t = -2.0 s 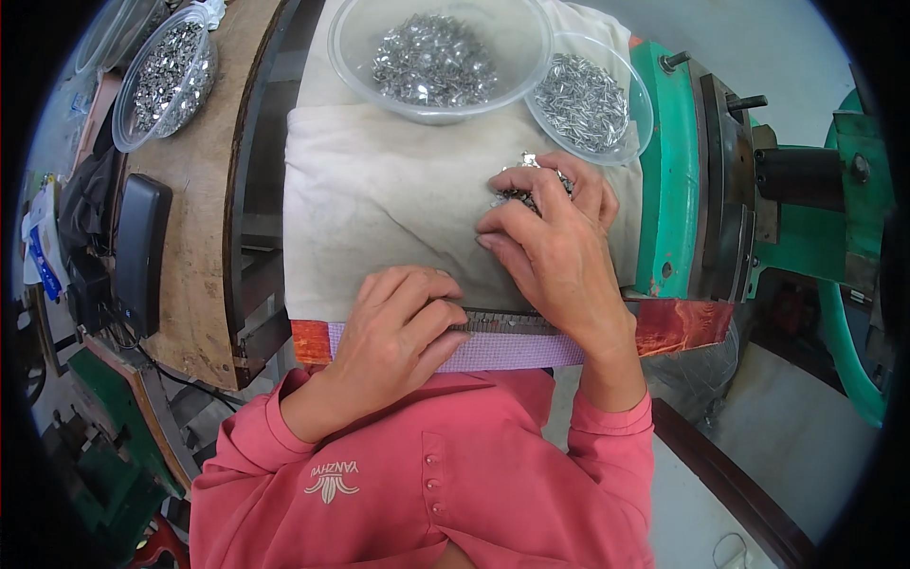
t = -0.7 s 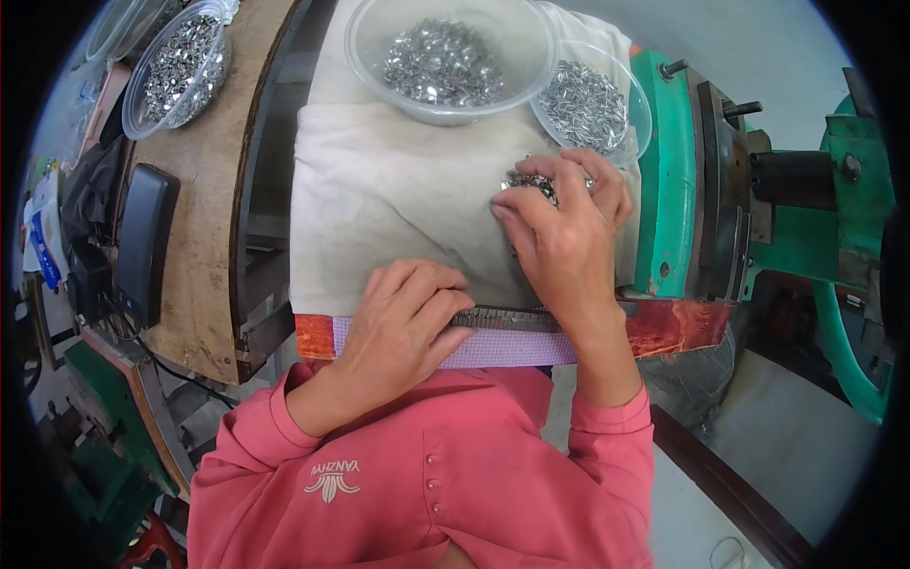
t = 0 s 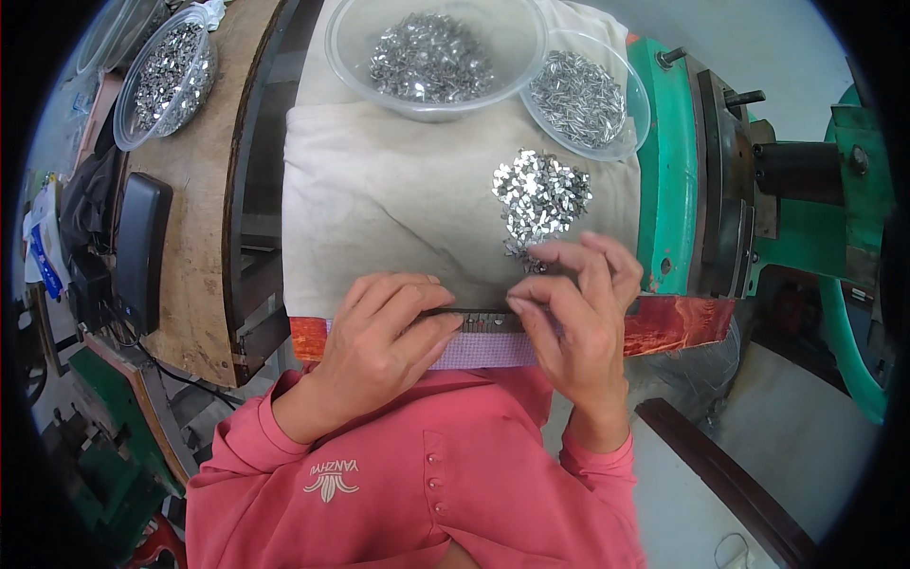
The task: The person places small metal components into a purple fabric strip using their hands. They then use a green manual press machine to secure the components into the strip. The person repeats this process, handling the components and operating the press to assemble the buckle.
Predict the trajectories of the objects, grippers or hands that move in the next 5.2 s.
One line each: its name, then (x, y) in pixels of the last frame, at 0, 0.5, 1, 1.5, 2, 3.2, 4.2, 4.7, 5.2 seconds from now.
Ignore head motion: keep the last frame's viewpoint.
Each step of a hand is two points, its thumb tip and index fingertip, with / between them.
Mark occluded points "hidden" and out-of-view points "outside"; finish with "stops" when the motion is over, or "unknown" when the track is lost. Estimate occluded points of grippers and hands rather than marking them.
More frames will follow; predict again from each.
left hand: (442, 335)/(449, 319) (448, 335)/(449, 326) (414, 278)/(411, 270) (408, 285)/(423, 271) (416, 281)/(415, 268) (458, 332)/(458, 323) (453, 336)/(448, 314) (445, 334)/(438, 318) (441, 338)/(437, 322)
right hand: (515, 302)/(522, 295) (503, 324)/(506, 315) (510, 248)/(513, 239) (524, 280)/(530, 274) (509, 332)/(515, 327) (552, 324)/(558, 316) (512, 332)/(514, 329) (526, 289)/(528, 282) (510, 267)/(512, 257)

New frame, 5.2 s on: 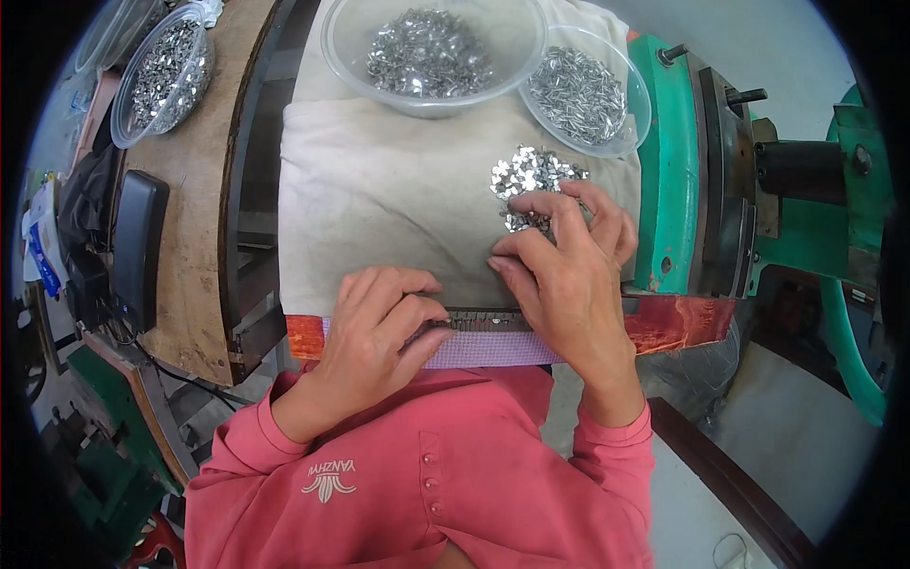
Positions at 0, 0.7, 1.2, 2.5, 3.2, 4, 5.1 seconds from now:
dark slotted metal jig bar: (481, 320) (489, 321) (488, 321) (475, 324) (482, 324) (510, 324) (496, 323)
left hand: (439, 337)/(434, 320) (457, 338)/(462, 314) (459, 340)/(467, 312) (450, 345)/(448, 322) (470, 338)/(468, 321) (496, 331)/(489, 318) (484, 339)/(484, 320)
right hand: (509, 265)/(511, 255) (533, 302)/(538, 297) (528, 316)/(530, 309) (515, 301)/(525, 297) (524, 259)/(530, 252) (536, 268)/(540, 264) (539, 284)/(542, 273)

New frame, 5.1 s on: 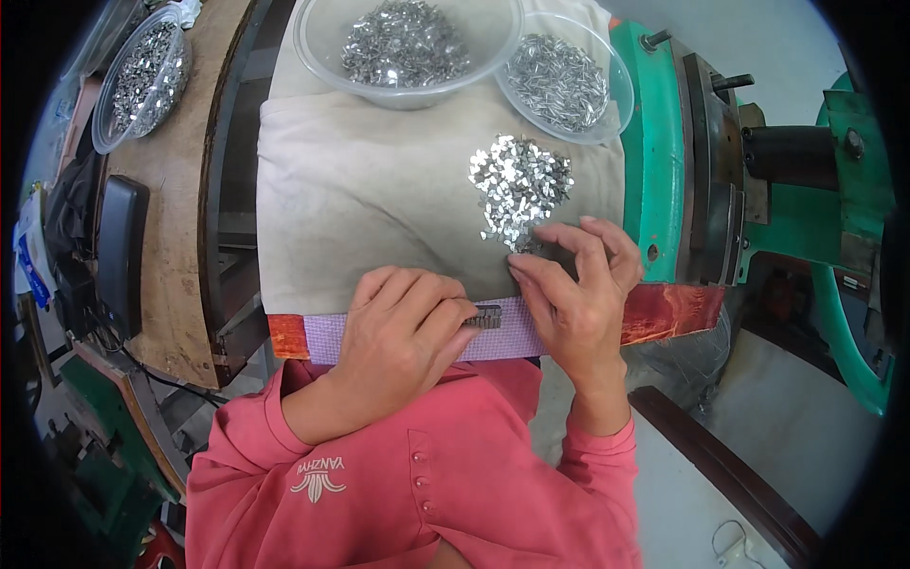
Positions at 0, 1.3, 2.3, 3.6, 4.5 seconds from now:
dark slotted metal jig bar: (478, 316) (482, 318) (432, 318) (443, 315) (433, 301)
left hand: (467, 333)/(465, 313) (469, 337)/(469, 318) (395, 339)/(382, 308) (384, 331)/(382, 309) (377, 319)/(376, 291)
right hand: (522, 275)/(523, 264) (507, 332)/(505, 322) (461, 330)/(452, 322) (489, 328)/(498, 309) (526, 301)/(538, 279)

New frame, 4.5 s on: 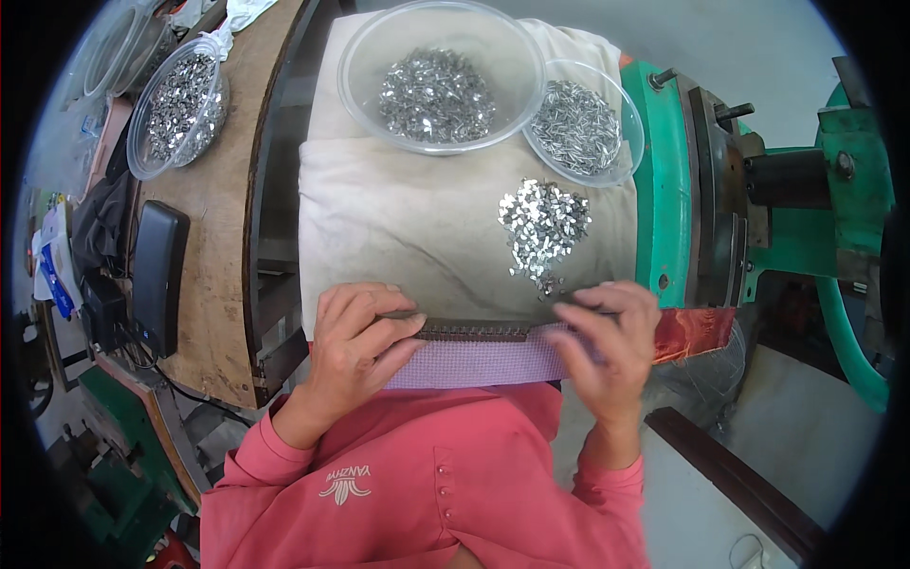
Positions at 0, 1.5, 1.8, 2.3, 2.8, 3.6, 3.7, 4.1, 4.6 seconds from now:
left hand: (412, 346)/(414, 321) (415, 344)/(416, 323) (414, 340)/(416, 322) (412, 340)/(410, 315) (391, 351)/(393, 333) (628, 131)/(625, 109) (624, 121)/(627, 113) (614, 106)/(616, 105) (623, 101)/(627, 99)
right hand: (551, 329)/(563, 310) (565, 127)/(563, 117) (561, 124)/(557, 116) (551, 128)/(548, 119) (568, 118)/(568, 114) (644, 112)/(625, 108) (648, 110)/(628, 104) (643, 104)/(627, 95) (655, 99)/(635, 94)

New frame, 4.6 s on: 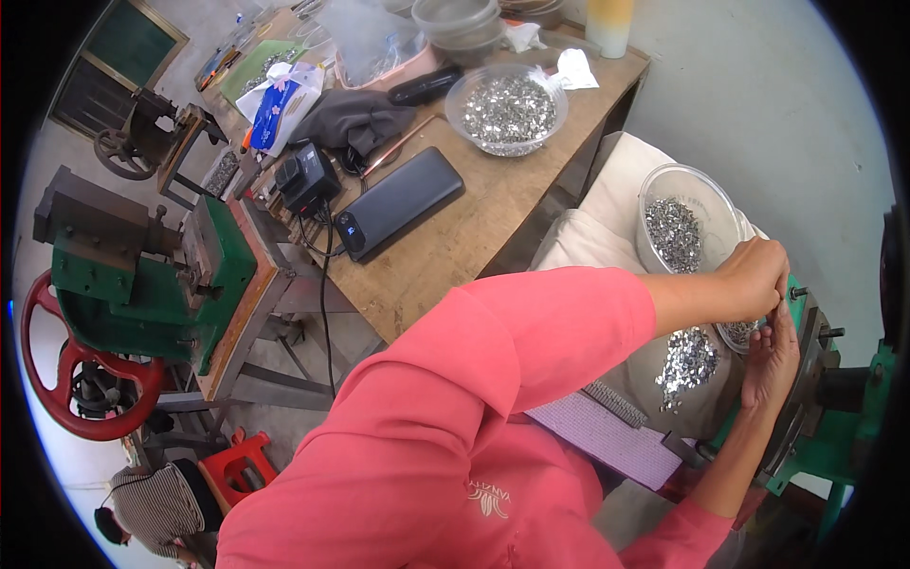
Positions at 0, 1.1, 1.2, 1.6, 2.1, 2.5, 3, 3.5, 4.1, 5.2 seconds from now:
dark slotted metal jig bar: (613, 403) (613, 403) (613, 403) (613, 403) (613, 403) (605, 400) (598, 395) (579, 381) stops
left hand: (766, 298)/(769, 298) (770, 296)/(771, 291) (761, 293)/(762, 285) (732, 307)/(738, 298) (573, 379)/(591, 358) (568, 402)/(587, 381) (548, 388)/(562, 368) stops
right hand: (785, 305)/(775, 296) (782, 295)/(774, 289) (776, 292)/(769, 291) (761, 320)/(758, 321) (630, 374)/(642, 378) (632, 370)/(640, 368) (632, 379)/(638, 375) (583, 377)/(589, 375) (579, 382)/(589, 375) (583, 387)/(594, 378)

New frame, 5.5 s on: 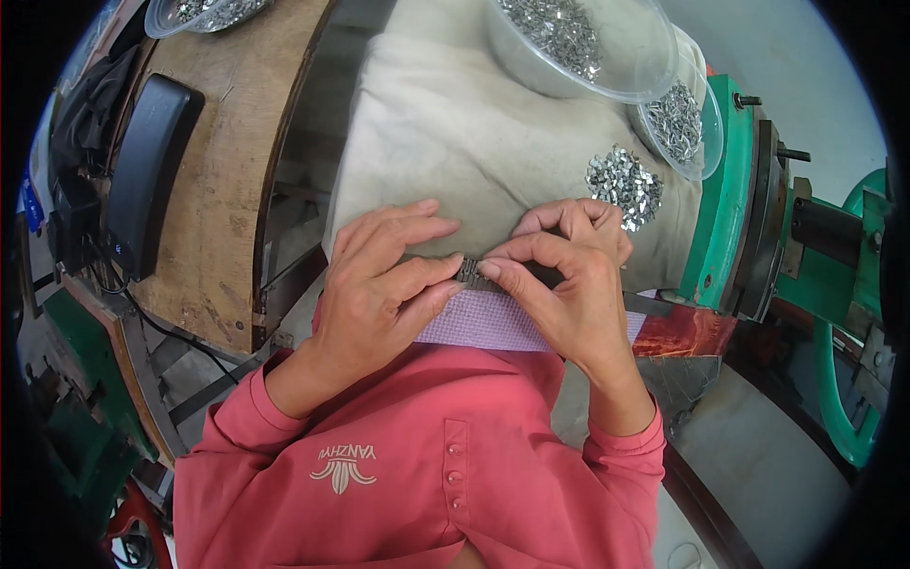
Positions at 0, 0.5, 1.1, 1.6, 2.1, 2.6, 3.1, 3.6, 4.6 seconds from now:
dark slotted metal jig bar: (472, 272) (477, 274) (480, 276) (490, 277) (493, 278) (499, 278) (501, 280) (507, 282) (512, 283)
right hand: (487, 276)/(501, 258) (498, 278)/(512, 263) (508, 282)/(519, 264) (522, 285)/(533, 268) (528, 284)/(536, 267) (537, 290)/(546, 272) (546, 292)/(556, 273) (558, 295)/(566, 279) (565, 288)/(570, 275)

